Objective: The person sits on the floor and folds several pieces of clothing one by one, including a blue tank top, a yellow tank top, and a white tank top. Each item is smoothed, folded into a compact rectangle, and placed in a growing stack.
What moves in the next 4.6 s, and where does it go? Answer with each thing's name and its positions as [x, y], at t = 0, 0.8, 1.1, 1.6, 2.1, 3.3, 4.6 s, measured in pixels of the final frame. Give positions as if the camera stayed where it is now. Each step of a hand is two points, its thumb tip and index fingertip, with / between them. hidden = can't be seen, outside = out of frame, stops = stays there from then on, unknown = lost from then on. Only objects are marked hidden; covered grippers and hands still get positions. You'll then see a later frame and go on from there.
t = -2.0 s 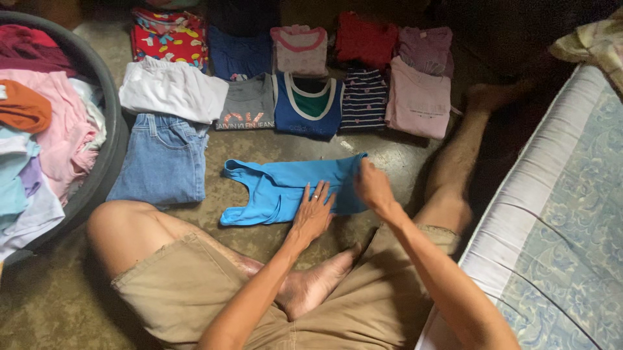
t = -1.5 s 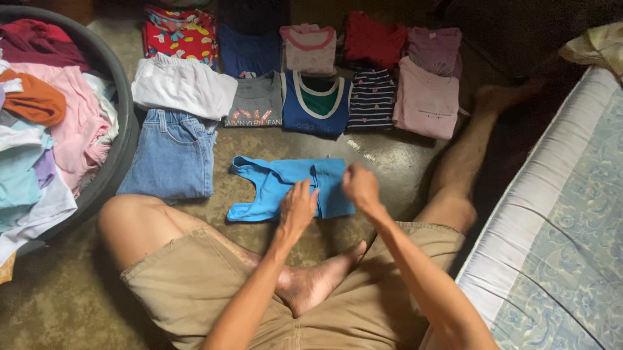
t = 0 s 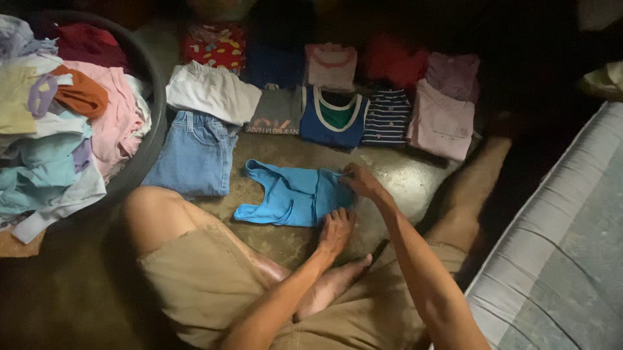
bright blue tank top: [297, 195] [326, 195] [326, 190] [319, 195] [307, 198] [316, 193] [316, 192]
left hand: [347, 225]/[347, 216] [296, 207]/[286, 198] [302, 206]/[296, 196] [275, 197]/[271, 182] [278, 184]/[263, 180] [292, 178]/[289, 170] [299, 166]/[289, 153]
right hand: [346, 179]/[347, 172] [312, 170]/[320, 159] [310, 225]/[311, 194] [322, 199]/[317, 194] [347, 182]/[347, 186] [346, 183]/[345, 186] [341, 178]/[349, 171]

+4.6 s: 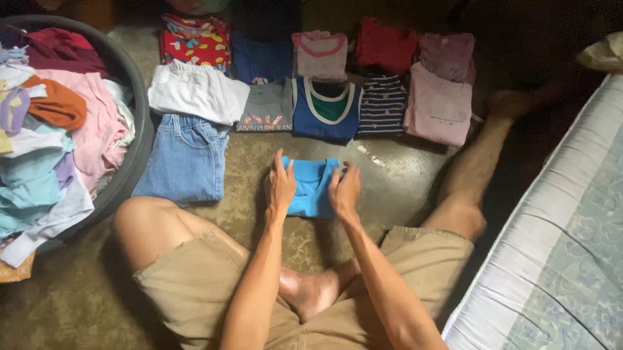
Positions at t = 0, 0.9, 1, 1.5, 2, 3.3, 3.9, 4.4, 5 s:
bright blue tank top: [311, 189] [305, 191] [307, 196] [305, 182] [300, 163] [349, 50] stops
yellow tank top with purple trim: [4, 138] [4, 138] [4, 138] [4, 138] [4, 138] [4, 138] [4, 138] [168, 16] [149, 262]
left hand: [290, 163]/[279, 151] [294, 181]/[284, 160] [293, 181]/[282, 158] [292, 187]/[272, 181] [294, 173]/[282, 172] [293, 15]/[288, 8] [329, 89]/[329, 80] [150, 26]/[160, 25] outside
right hand: [334, 172]/[343, 164] [302, 195]/[307, 173] [304, 194]/[308, 173] [319, 190]/[339, 182] [323, 185]/[327, 177] [355, 14]/outside [354, 185]/[359, 184] [356, 210]/[357, 203] [299, 140]/[333, 73]

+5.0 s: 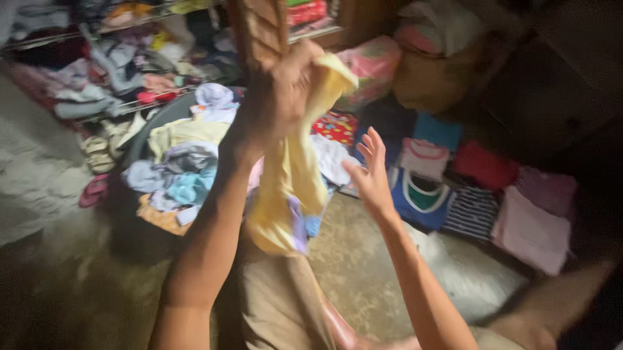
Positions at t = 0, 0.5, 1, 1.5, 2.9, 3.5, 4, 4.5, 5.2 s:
yellow tank top with purple trim: [290, 170] [332, 182] [339, 219] [353, 219] [374, 227] [416, 249] [394, 270] [366, 249] [356, 219]
left hand: [314, 66]/[320, 61] [299, 126]/[301, 125] [346, 167]/[334, 162] [337, 182]/[340, 181] [413, 253]/[419, 249] [435, 326]/[418, 299] [368, 244]/[367, 228] [351, 233]/[352, 228] [312, 221]/[311, 221]
right hand: [344, 164]/[369, 131] [372, 199]/[362, 195] [351, 196]/[342, 199] [369, 201]/[359, 200] [372, 202]/[368, 194] [374, 180]/[369, 176] [362, 240]/[356, 235] [348, 235]/[342, 228] [405, 182]/[402, 178]

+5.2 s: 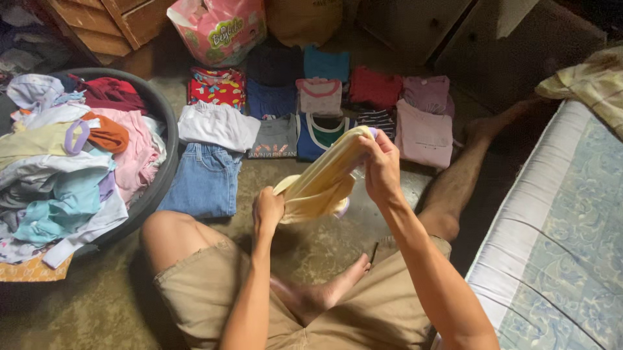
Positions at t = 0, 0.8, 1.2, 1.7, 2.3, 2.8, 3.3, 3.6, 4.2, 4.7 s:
yellow tank top with purple trim: [319, 183] [316, 184] [308, 171] [298, 171] [319, 182] [331, 167] [353, 45] [305, 222] [330, 145] [336, 180]
left hand: [277, 191]/[276, 192] [282, 125]/[279, 136] [243, 152]/[249, 167] [310, 174]/[313, 180] [267, 160]/[272, 153] [298, 146]/[292, 146] [241, 78]/[243, 74] [234, 150]/[237, 147] [267, 122]/[260, 103] [305, 205]/[302, 177]
right hand: [365, 137]/[361, 133] [358, 185]/[357, 188] [370, 167]/[369, 151] [310, 189]/[318, 178] [348, 150]/[346, 139] [372, 147]/[352, 132] [417, 104]/[415, 100] [380, 164]/[383, 158] [395, 126]/[392, 123] [389, 152]/[385, 151]

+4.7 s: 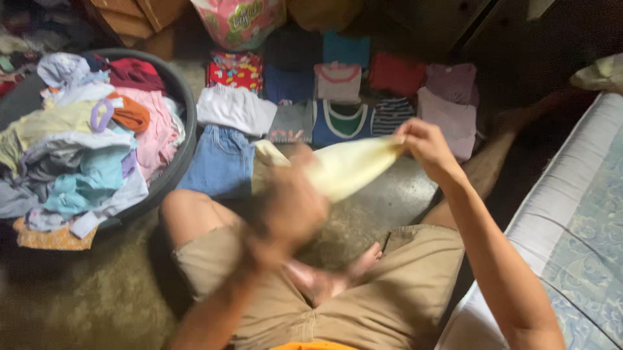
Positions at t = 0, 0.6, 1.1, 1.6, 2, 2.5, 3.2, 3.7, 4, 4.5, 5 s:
yellow tank top with purple trim: [346, 167] [345, 189] [344, 191] [347, 198] [346, 196] [338, 195] [329, 195] [333, 194] [329, 186] [324, 185] [319, 181]
left hand: [313, 192]/[311, 163] [290, 198]/[280, 188] [305, 171]/[297, 174] [306, 170]/[307, 164] [303, 166]/[305, 162] [303, 160]/[298, 148] [305, 158]/[302, 153] [307, 159]/[306, 155] [307, 156]/[304, 155] [322, 155]/[312, 149] [305, 151]/[299, 148]
right hand: [401, 141]/[397, 139] [311, 213]/[311, 198] [327, 188]/[323, 190] [323, 178]/[326, 177] [320, 178]/[321, 179] [326, 173]/[322, 176] [329, 168]/[331, 165] [327, 165]/[327, 171] [342, 146]/[336, 153] [337, 155]/[327, 159] [320, 160]/[325, 148]

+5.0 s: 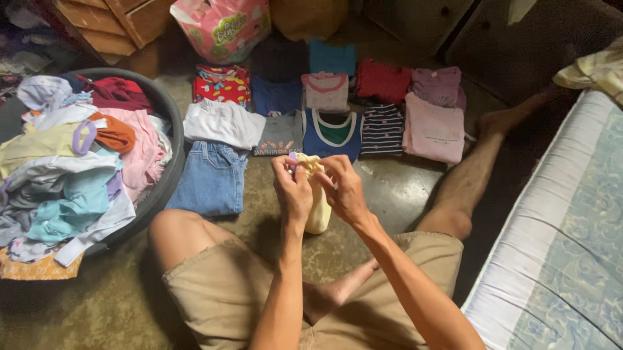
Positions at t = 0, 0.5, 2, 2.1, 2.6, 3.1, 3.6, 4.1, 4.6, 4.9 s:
yellow tank top with purple trim: [315, 194] [322, 189] [306, 198] [304, 199] [310, 191] [310, 192] [309, 203] [307, 193] [307, 193] [302, 192]
left hand: [300, 164]/[294, 161] [303, 162]/[299, 160] [287, 158]/[285, 155] [288, 159]/[286, 154] [291, 158]/[286, 157] [296, 157]/[289, 156] [292, 154]/[284, 153] [285, 153]/[279, 157] [295, 152]/[289, 153] [274, 150]/[270, 150]
right hand: [316, 173]/[321, 161] [339, 152]/[338, 154] [341, 148]/[339, 157] [335, 152]/[333, 157] [327, 160]/[322, 164] [318, 166]/[316, 158] [318, 178]/[313, 168] [333, 169]/[332, 164] [316, 178]/[317, 170] [328, 167]/[328, 169]

